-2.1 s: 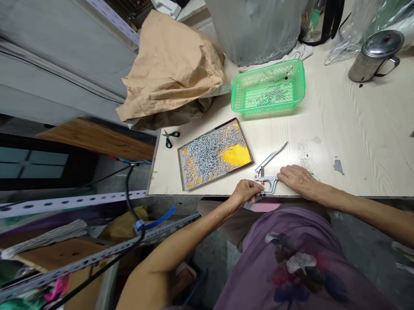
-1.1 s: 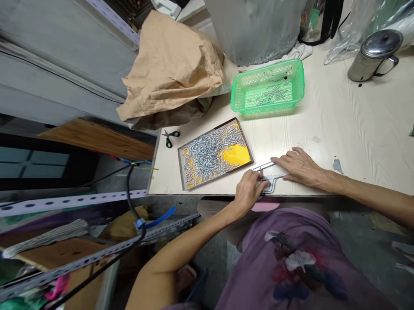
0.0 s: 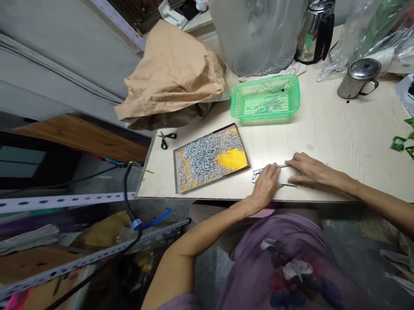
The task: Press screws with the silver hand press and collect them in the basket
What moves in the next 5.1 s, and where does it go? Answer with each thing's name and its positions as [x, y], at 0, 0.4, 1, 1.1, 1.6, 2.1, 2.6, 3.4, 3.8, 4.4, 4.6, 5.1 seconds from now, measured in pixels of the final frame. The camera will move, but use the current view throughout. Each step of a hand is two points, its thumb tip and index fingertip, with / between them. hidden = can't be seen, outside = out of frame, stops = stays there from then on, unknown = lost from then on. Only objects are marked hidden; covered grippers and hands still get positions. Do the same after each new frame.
silver hand press: [282, 175] [264, 180] [262, 182] [262, 182] [263, 181] [267, 182] [267, 183] [266, 184] [267, 184] [277, 178] [281, 178] [280, 179]
small silver screw: hidden hidden hidden hidden [247, 175] [259, 186] [259, 188] [258, 191] [257, 192] hidden hidden hidden
left hand: [282, 183]/[284, 171] [294, 198]/[297, 186] [224, 157]/[228, 158] [222, 155]/[226, 157] [245, 173]/[245, 176] [259, 186]/[257, 190] [258, 189]/[257, 194] [258, 192]/[256, 196] [257, 191]/[256, 196] [276, 185]/[278, 168] [278, 185]/[279, 169] [280, 182]/[277, 177]
right hand: [287, 177]/[286, 170] [276, 161]/[275, 164] [249, 162]/[247, 165] [254, 134]/[249, 135] [267, 169]/[269, 170] [277, 184]/[278, 187] [279, 186]/[278, 186] [279, 190]/[271, 159] [278, 185]/[274, 163] [281, 184]/[278, 171] [285, 184]/[282, 172] [286, 177]/[284, 180]

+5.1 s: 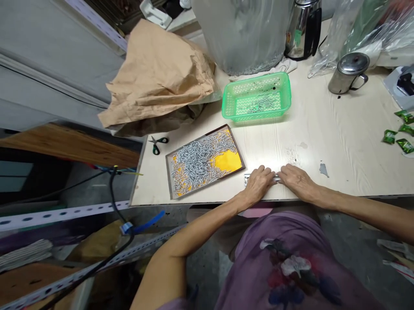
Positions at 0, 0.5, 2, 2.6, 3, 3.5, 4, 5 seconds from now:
silver hand press: [276, 177] [259, 178] [260, 185] [260, 185] [258, 183] [261, 184] [262, 185] [279, 175]
small silver screw: hidden hidden [216, 156] [212, 162] [246, 186] [253, 191] [253, 191] hidden
left hand: [276, 180]/[273, 175] [287, 199]/[288, 184] [223, 158]/[221, 159] [216, 162]/[215, 164] [250, 186]/[248, 189] [253, 191]/[251, 196] [256, 191]/[251, 197] [278, 183]/[277, 169]
right hand: [281, 175]/[280, 178] [275, 155]/[277, 157] [216, 156]/[218, 159] [219, 155]/[217, 157] [250, 171]/[244, 170] [276, 187]/[273, 187] [273, 186]/[265, 161] [282, 179]/[277, 166]

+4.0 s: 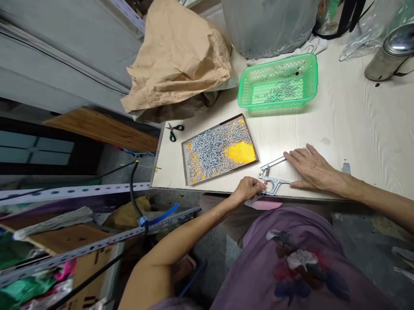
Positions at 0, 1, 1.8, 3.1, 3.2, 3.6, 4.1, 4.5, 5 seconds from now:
silver hand press: [276, 180] [294, 172] [294, 168] [277, 179] stops
small silver screw: hidden hidden hidden hidden hidden [259, 175] [268, 185] stops
left hand: [269, 186]/[263, 192] [293, 180]/[293, 166] [295, 175]/[295, 161] [234, 144]/[236, 145] [232, 142]/[236, 145] [258, 173]/[258, 175] [269, 184]/[266, 189] stops
right hand: [287, 183]/[281, 156] [298, 176]/[293, 163] [297, 169]/[295, 160] [273, 99]/[268, 99] [276, 96]/[270, 90] [279, 177]/[278, 174] [293, 180]/[288, 183] [288, 180]/[286, 173] [291, 177]/[283, 157]

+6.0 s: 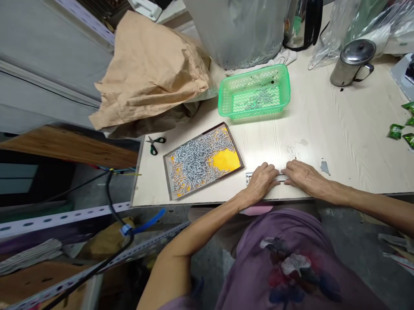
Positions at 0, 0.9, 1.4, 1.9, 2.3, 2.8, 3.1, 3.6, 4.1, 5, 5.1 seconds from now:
silver hand press: [281, 176] [261, 180] [260, 168] [262, 184] stops
small silver screw: hidden hidden hidden hidden [224, 151] [222, 167] [220, 165] [206, 160] [247, 187] [255, 190] [256, 191]
left hand: [279, 182]/[276, 177] [295, 201]/[294, 184] [236, 179]/[240, 174] [224, 148]/[224, 150] [222, 151]/[224, 154] [225, 167]/[221, 170] [221, 166]/[223, 169] [208, 155]/[209, 159] [250, 187]/[246, 189] [259, 191]/[253, 197] [260, 191]/[253, 197]
right hand: [282, 178]/[285, 178] [274, 155]/[275, 156] [247, 190]/[250, 190] [253, 106]/[245, 95] [229, 147]/[229, 146] [219, 165]/[221, 168] [218, 163]/[222, 165] [218, 155]/[218, 156] [256, 169]/[249, 166] [277, 181]/[277, 184] [275, 184]/[272, 173]

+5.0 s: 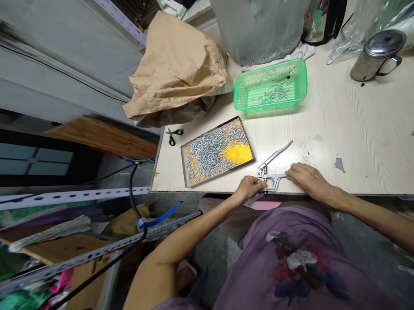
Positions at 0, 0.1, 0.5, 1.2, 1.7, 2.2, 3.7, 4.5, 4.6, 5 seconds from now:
silver hand press: [274, 176] [274, 176] [273, 175] [286, 170] [291, 169] [293, 169] [269, 167] [275, 165] stops
left hand: [269, 184]/[263, 190] [270, 184]/[264, 190] [271, 184]/[263, 189] [283, 177]/[287, 158] [291, 174]/[288, 170] [293, 178]/[295, 169] [248, 182]/[251, 179] [251, 156]/[253, 156] [252, 157]/[252, 158] [248, 155]/[245, 159]
right hand: [288, 175]/[288, 178] [286, 178]/[283, 167] [284, 177]/[277, 153] [290, 176]/[287, 164] [295, 172]/[296, 170] [295, 169]/[294, 164] [260, 170]/[263, 170] [260, 169]/[259, 173] [259, 145]/[257, 148] [274, 118]/[272, 117]

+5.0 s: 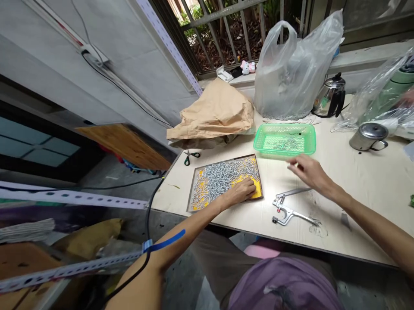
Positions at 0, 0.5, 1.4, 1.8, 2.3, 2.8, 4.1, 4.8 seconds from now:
silver hand press: [287, 210] [288, 212] [289, 213] [289, 216] [289, 216] [301, 215] [283, 212] [282, 214]
small silver screw: hidden [268, 205] [277, 218] [277, 222] [276, 224] hidden hidden hidden
left hand: [256, 192]/[252, 195] [265, 203]/[265, 204] [276, 220]/[276, 222] [278, 224]/[275, 226] [280, 226]/[273, 229] [294, 224]/[297, 202] [312, 241]/[312, 220] [244, 179]/[246, 180]
right hand: [288, 166]/[285, 165] [304, 216]/[300, 222] [303, 219]/[300, 225] [296, 221]/[295, 206] [297, 218]/[293, 200] [303, 223]/[297, 201] [299, 188]/[299, 189] [271, 182]/[269, 184]

